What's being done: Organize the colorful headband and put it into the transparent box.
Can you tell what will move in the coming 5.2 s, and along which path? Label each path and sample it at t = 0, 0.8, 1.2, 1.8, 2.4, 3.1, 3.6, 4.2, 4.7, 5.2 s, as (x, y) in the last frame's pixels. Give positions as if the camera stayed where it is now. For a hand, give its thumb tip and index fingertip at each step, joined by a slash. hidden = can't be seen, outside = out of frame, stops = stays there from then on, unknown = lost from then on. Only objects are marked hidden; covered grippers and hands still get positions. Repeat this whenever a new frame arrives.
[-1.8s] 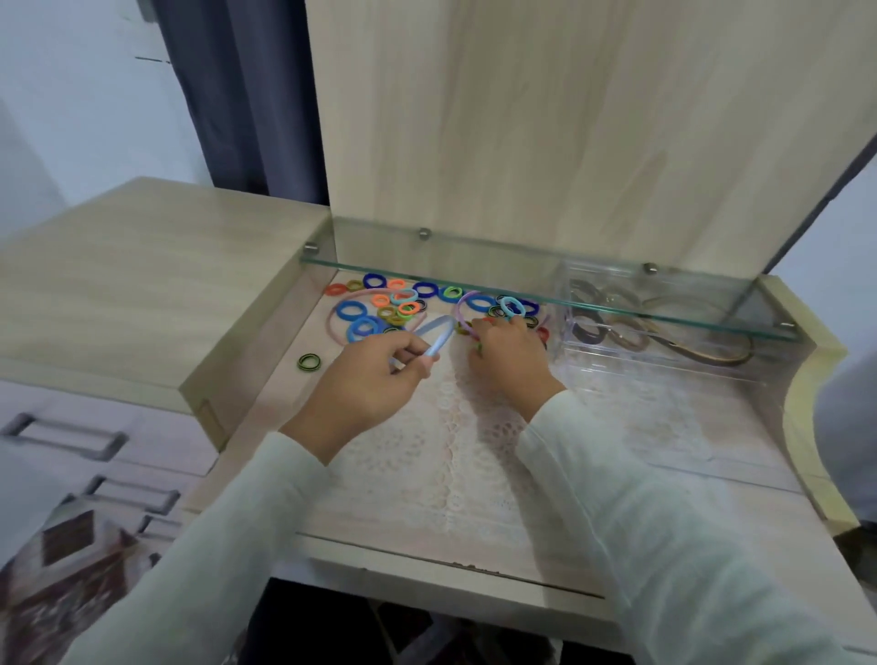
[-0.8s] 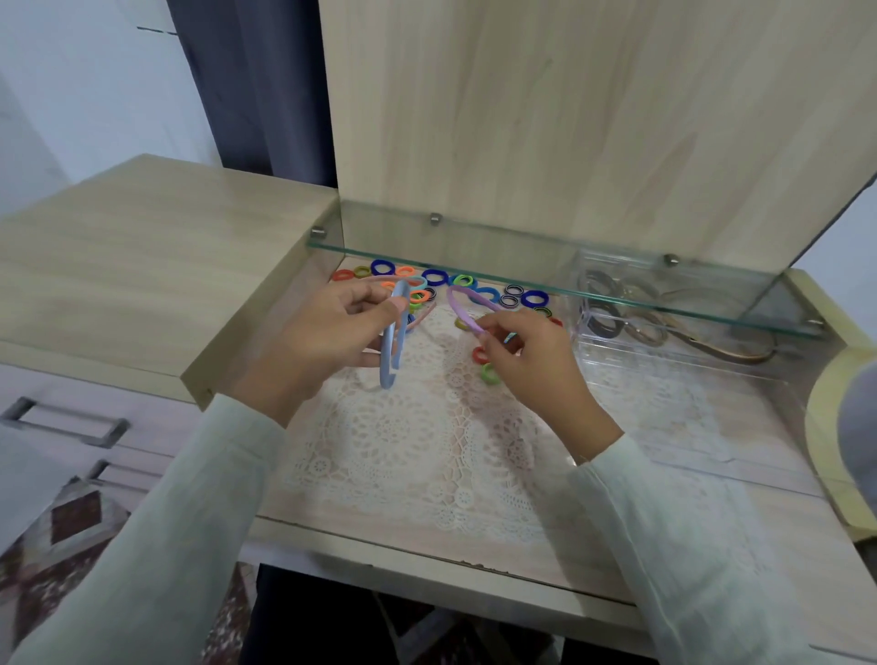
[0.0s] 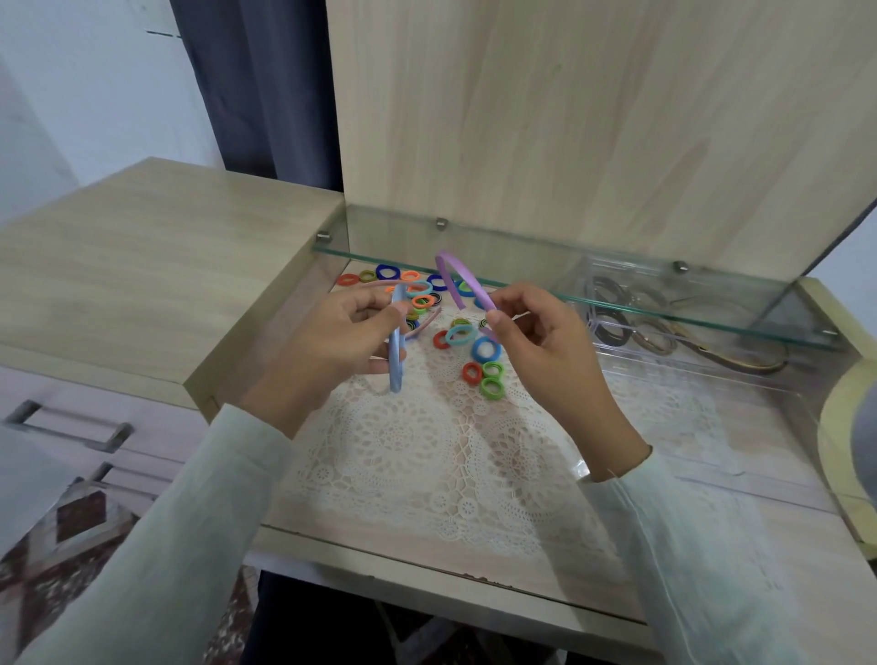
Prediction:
light blue headband: (397, 337) (408, 338) (412, 341) (402, 330) (364, 343) (332, 355) (341, 357) (347, 352) (358, 350) (359, 350)
purple headband: (465, 281) (439, 324) (421, 339) (415, 330) (377, 343) (345, 353) (355, 356) (361, 351) (371, 347) (371, 350)
pink headband: (397, 302) (397, 302) (397, 302) (397, 302) (397, 302) (369, 301) (380, 320) (383, 292) (375, 329) (370, 340)
left hand: (404, 300)/(409, 307) (414, 303)/(427, 313) (417, 302)/(433, 312) (416, 300)/(433, 298) (374, 301)/(390, 299) (337, 312)/(358, 309) (353, 318)/(369, 315) (353, 311)/(373, 307) (365, 313)/(383, 315) (367, 314)/(385, 320)
right hand: (491, 311)/(484, 305) (452, 321)/(446, 321) (422, 322)/(420, 320) (433, 323)/(421, 328) (444, 340)/(445, 310) (385, 348)/(390, 344) (429, 348)/(421, 348) (438, 331)/(431, 329) (412, 372)/(406, 374) (392, 391)/(389, 396)

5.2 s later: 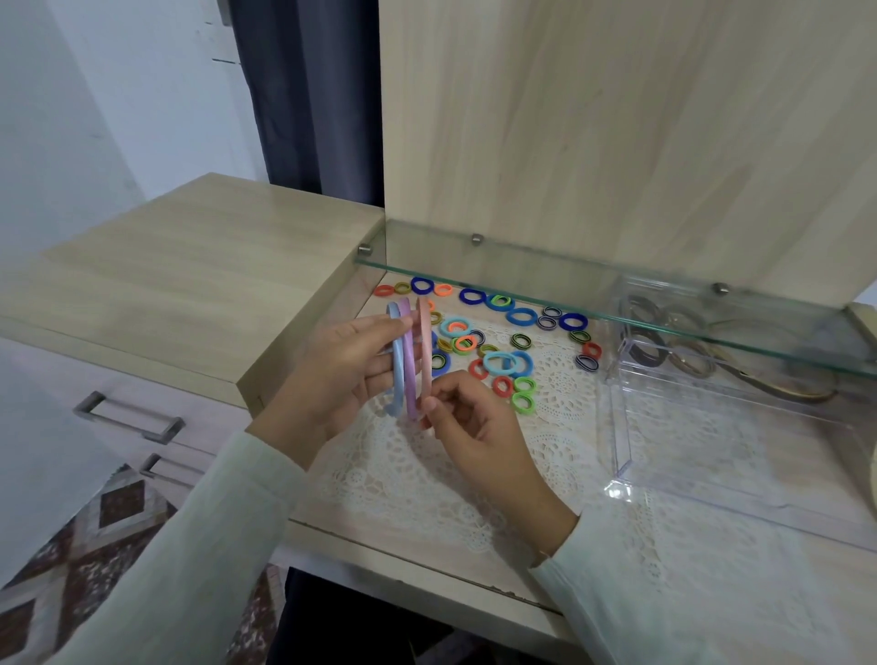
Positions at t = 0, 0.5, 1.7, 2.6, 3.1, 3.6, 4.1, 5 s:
light blue headband: (397, 359) (416, 362) (433, 357) (485, 350) (607, 372) (704, 391) (727, 418) (721, 454)
purple headband: (408, 359) (427, 361) (445, 356) (492, 350) (612, 373) (709, 392) (730, 419) (723, 454)
pink headband: (425, 350) (440, 356) (462, 355) (519, 354) (656, 377) (765, 399) (788, 426) (775, 457)
left hand: (406, 325)/(423, 331) (422, 321)/(442, 327) (439, 362)/(420, 329) (457, 335)/(469, 326) (548, 346)/(571, 344) (648, 352)/(678, 356) (685, 382)/(711, 385) (681, 412)/(705, 396)
right hand: (427, 400)/(423, 404) (437, 401)/(425, 396) (436, 408)/(419, 398) (534, 388)/(507, 382) (680, 389)/(667, 391) (773, 416)/(758, 417) (775, 445)/(771, 457) (783, 454)/(791, 444)

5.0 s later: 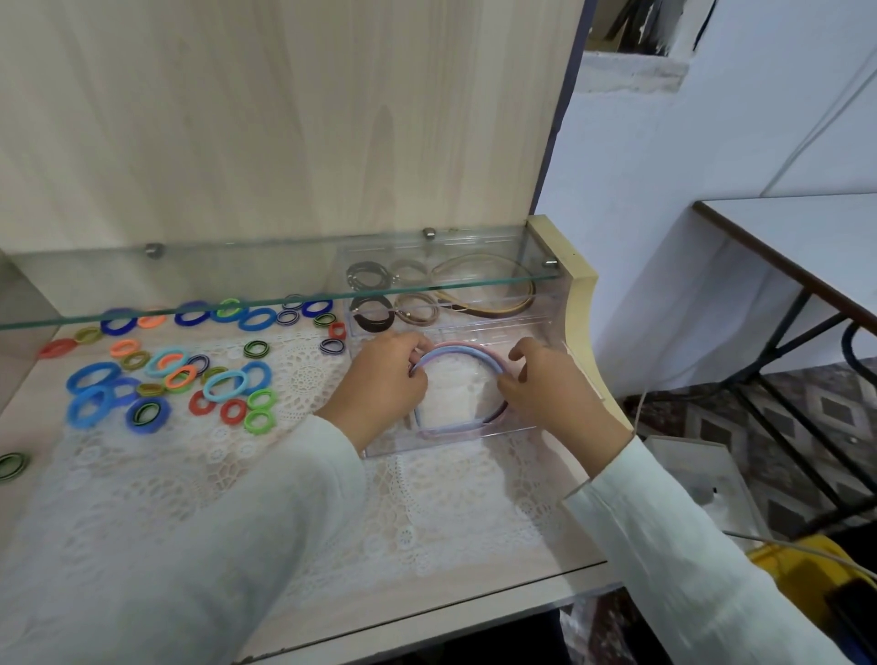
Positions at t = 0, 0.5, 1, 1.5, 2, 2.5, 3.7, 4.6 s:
left hand: (416, 365)/(435, 341) (412, 364)/(421, 363) (416, 369)/(427, 366) (430, 378)/(434, 363) (435, 409)/(444, 372) (425, 417)/(439, 367) (417, 399)/(425, 352) (413, 385)/(397, 338)
right hand: (502, 368)/(511, 355) (513, 370)/(502, 363) (510, 362)/(492, 349) (514, 368)/(490, 364) (519, 393)/(493, 398) (508, 404)/(499, 403) (512, 375)/(481, 352) (485, 353)/(493, 377)

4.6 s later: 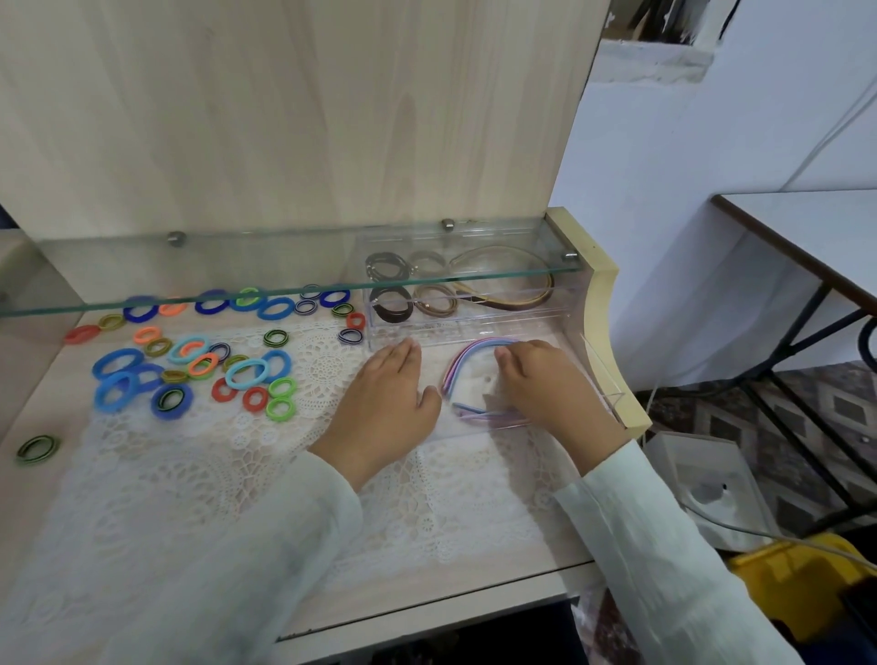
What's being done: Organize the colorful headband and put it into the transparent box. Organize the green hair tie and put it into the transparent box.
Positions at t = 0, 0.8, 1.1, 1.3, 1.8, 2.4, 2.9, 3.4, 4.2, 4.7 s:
light blue headband: (496, 381) (533, 373) stops
purple headband: (496, 383) (533, 375) stops
pink headband: (496, 384) (533, 376) stops
bright green hair tie: (281, 410) (281, 410) (281, 410) (281, 410) (281, 410) (281, 410) (281, 410) (279, 410) (275, 410) (259, 423)
left hand: (433, 376)/(416, 329) (430, 380)/(415, 334) (431, 379)/(416, 333) (431, 381)/(416, 334) (430, 381)/(416, 334) (429, 380)/(415, 334) (414, 369)/(421, 329) (267, 398)/(280, 367) (176, 422)/(171, 392) (179, 421)/(173, 393)
right hand: (504, 345)/(510, 369) (456, 373)/(447, 359) (468, 370)/(464, 355) (500, 351)/(513, 341) (503, 352)/(541, 356) (456, 370)/(464, 338) (466, 371)/(464, 354) (381, 363)/(382, 348) (275, 422)/(275, 404) (265, 434)/(259, 413)

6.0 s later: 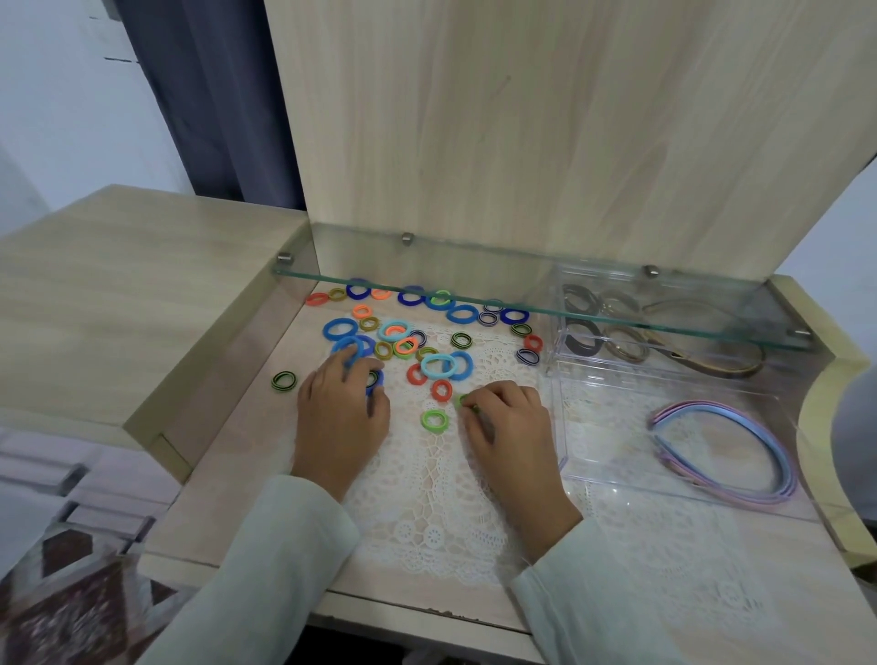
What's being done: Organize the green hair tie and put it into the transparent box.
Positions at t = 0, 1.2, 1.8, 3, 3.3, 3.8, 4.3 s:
bright green hair tie: (466, 402) (434, 415) stops
bright green hair tie: (404, 351) (404, 351) (402, 353) (433, 404) stops
left hand: (372, 395)/(374, 373) (397, 359)/(400, 348) (382, 353)/(382, 338) (436, 407)/(426, 399) (443, 416)/(427, 396) (442, 417)/(432, 390) (442, 418)/(434, 391)
right hand: (467, 411)/(465, 406) (446, 419)/(441, 396) (459, 407)/(456, 388) (470, 406)/(467, 388) stops

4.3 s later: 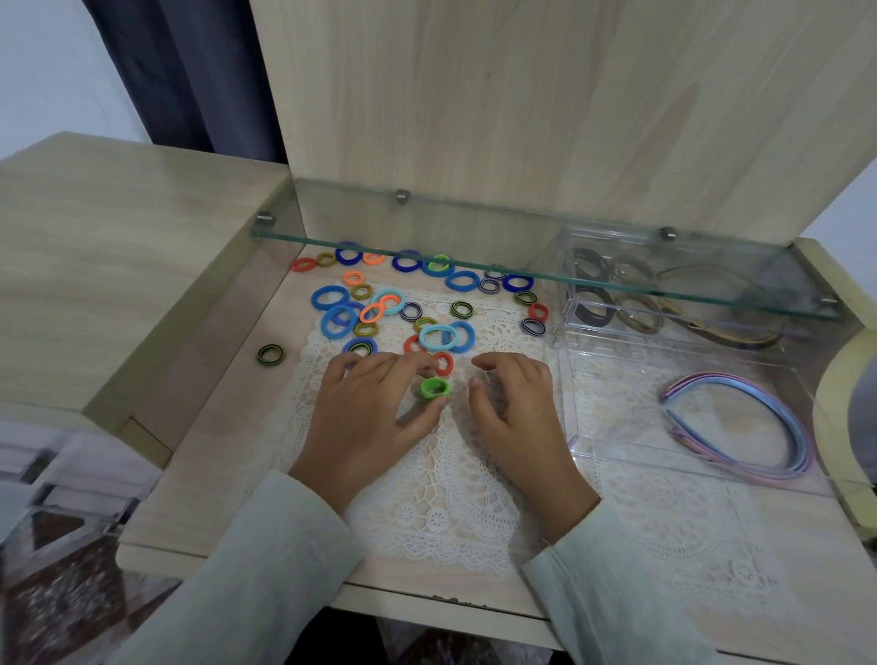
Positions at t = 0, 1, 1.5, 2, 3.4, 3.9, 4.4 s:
bright green hair tie: (438, 262) (438, 262) (437, 271) (440, 279) (447, 366) (432, 381) (435, 383)
left hand: (443, 395)/(435, 366) (393, 362)/(364, 314) (394, 359)/(367, 313) (394, 360)/(367, 313) (424, 394)/(430, 347) (435, 408)/(436, 374) (438, 413)/(437, 381)
right hand: (474, 382)/(470, 364) (448, 277)/(443, 261) (460, 280)/(455, 269) (453, 282)/(449, 271) (458, 378)/(451, 364) (445, 395)/(438, 382) (445, 409)/(442, 391)

